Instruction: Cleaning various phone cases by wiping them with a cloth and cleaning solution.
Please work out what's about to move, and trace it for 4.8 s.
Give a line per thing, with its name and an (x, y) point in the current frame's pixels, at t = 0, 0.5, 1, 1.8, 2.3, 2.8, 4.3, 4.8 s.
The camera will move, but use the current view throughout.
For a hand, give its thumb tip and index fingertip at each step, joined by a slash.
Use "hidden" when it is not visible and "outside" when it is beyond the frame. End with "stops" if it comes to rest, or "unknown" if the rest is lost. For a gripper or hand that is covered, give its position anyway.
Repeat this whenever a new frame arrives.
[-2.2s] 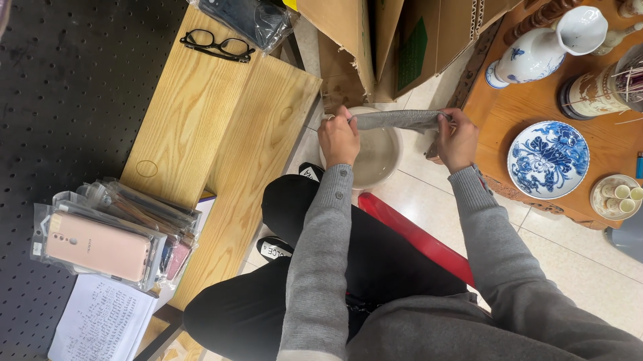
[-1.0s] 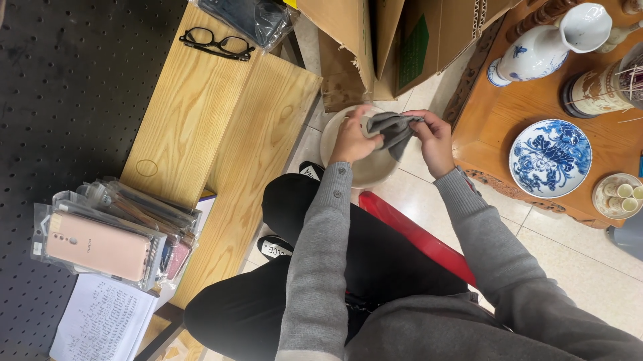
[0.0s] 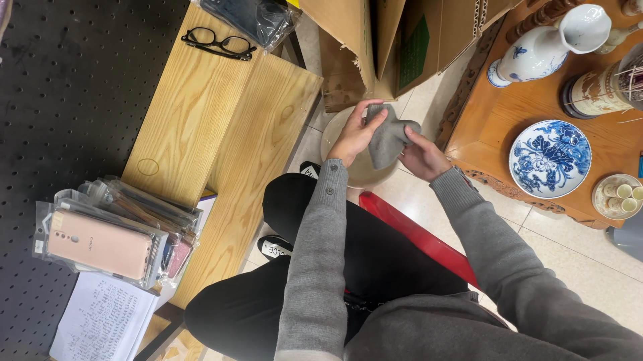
gray cleaning cloth: (388, 137) (391, 139) (391, 134) (399, 136) (420, 163) (415, 156) (384, 139) (426, 168)
left hand: (387, 111)/(383, 102) (381, 115)/(386, 110) (379, 148)/(378, 129) (381, 147)/(383, 129) (403, 142)/(408, 142) (391, 136)/(397, 136) (376, 123)/(376, 147) (421, 149)/(416, 145)
right hand: (406, 128)/(391, 126) (408, 122)/(409, 109) (397, 145)/(401, 114) (398, 144)/(396, 132) (404, 172)/(386, 153) (393, 167)/(399, 156) (381, 159)/(374, 121) (426, 182)/(394, 167)

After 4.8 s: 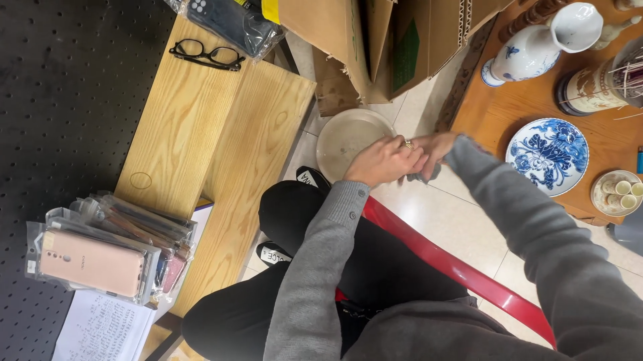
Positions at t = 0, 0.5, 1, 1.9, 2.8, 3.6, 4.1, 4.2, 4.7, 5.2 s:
gray cleaning cloth: (420, 174) (398, 150) (381, 131) (384, 143) (409, 174) (376, 125) (374, 127) (374, 127) (391, 143) (418, 170)
left hand: (414, 156)/(410, 151) (388, 144)/(385, 149) (378, 133)/(374, 152) (369, 131)/(366, 149) (403, 153)/(396, 153) (376, 133)/(371, 146) (368, 130)/(368, 145) (368, 131)/(367, 147) (376, 123)/(369, 138) (413, 152)/(404, 147)
right hand: (421, 188)/(389, 173) (379, 170)/(382, 165) (370, 148)/(376, 132) (381, 149)/(367, 126) (375, 187)/(387, 189) (368, 148)/(373, 128) (375, 138)/(374, 127) (373, 140)/(371, 127) (383, 139)/(369, 125) (409, 183)/(406, 178)

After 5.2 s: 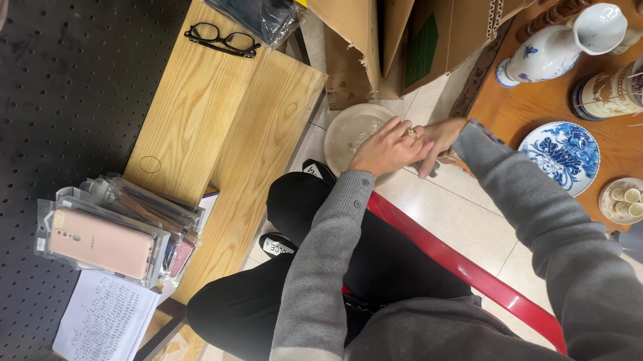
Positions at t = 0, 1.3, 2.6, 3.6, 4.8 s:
gray cleaning cloth: (430, 166) (388, 121) stops
left hand: (428, 148)/(417, 142) (385, 128)/(379, 140) (379, 127)/(377, 141) stops
right hand: (420, 179)/(417, 173) (378, 144)/(387, 121) (378, 138)/(383, 122) stops

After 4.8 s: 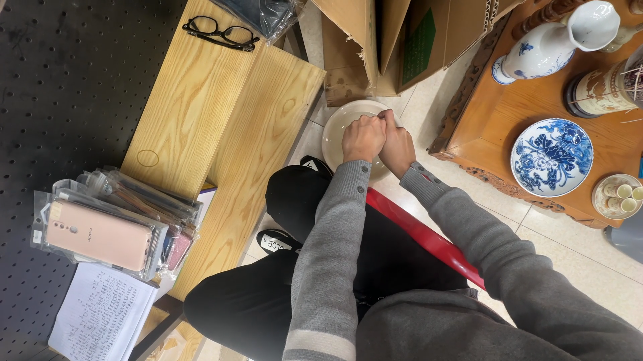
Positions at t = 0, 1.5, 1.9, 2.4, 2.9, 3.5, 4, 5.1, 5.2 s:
gray cleaning cloth: (383, 119) (229, 233) (202, 263) (209, 256) (198, 278) (189, 278) (211, 262) (230, 279) (218, 275)
left hand: (376, 122)/(373, 135) (203, 256)/(235, 236) (166, 291)/(178, 278) (190, 269)/(192, 267) (179, 281)/(183, 277) (172, 291)/(171, 287) (166, 292)/(164, 285) (223, 291)/(228, 265) (223, 287)/(223, 270)
right hand: (376, 132)/(381, 120) (218, 256)/(227, 224) (201, 257)/(202, 243) (201, 246)/(208, 223) (184, 273)/(165, 254) (196, 282)/(196, 268) (212, 257)/(212, 256) (201, 271)/(199, 274) (180, 265)/(186, 268)

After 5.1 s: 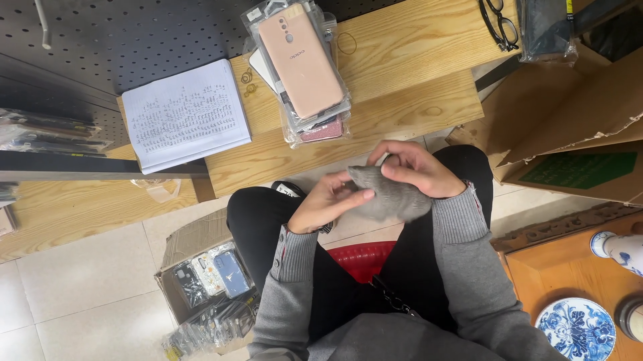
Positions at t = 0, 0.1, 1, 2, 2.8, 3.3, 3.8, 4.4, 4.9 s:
gray cleaning cloth: (387, 194) (384, 182) (343, 161) (357, 144) (364, 158) (360, 160) (363, 159) (379, 139) (363, 124)
left hand: (374, 196)/(381, 180) (371, 193)/(376, 181) (333, 157)/(334, 160) (338, 156)/(330, 143) (340, 161)/(336, 149) (339, 162)/(332, 141) (350, 162)/(346, 155) (323, 148)/(338, 155) (325, 148)/(339, 152)
right hand: (383, 166)/(365, 166) (386, 147)/(363, 152) (378, 185)/(373, 106) (379, 141)/(384, 126) (396, 131)/(385, 119) (368, 153)/(364, 152) (377, 145)/(373, 141) (361, 105)/(367, 105) (341, 93)/(346, 91)

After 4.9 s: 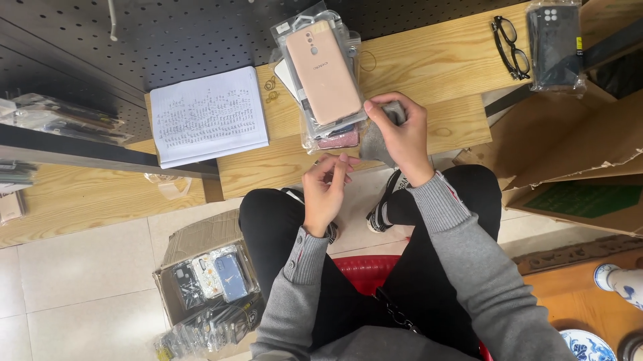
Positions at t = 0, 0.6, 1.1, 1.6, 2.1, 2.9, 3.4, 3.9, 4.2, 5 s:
gray cleaning cloth: (381, 135) (373, 140) (373, 145) (361, 177) (427, 109) (346, 158) (355, 153) (368, 144) (342, 168) (339, 176)
pink phone case in clear plastic sleeve: (323, 73) (322, 74) (323, 82) (321, 112) (303, 135) (323, 140) (330, 149) (341, 154) (321, 147) (340, 132)
left hand: (343, 156)/(356, 161) (328, 154)/(302, 126) (324, 154)/(313, 134) (304, 152)/(314, 151) (329, 173)/(300, 138) (307, 175)/(326, 148) (315, 174)/(334, 147) (319, 178)/(347, 150) (302, 172)/(326, 151) (312, 165)/(351, 142)
right hand: (362, 105)/(367, 104) (354, 112)/(359, 110) (353, 123)/(352, 122) (335, 163)/(331, 161) (448, 90)/(447, 87) (355, 167)/(330, 167) (354, 168)/(343, 161) (363, 157)/(354, 149) (346, 178)/(325, 181) (345, 204)/(322, 188)

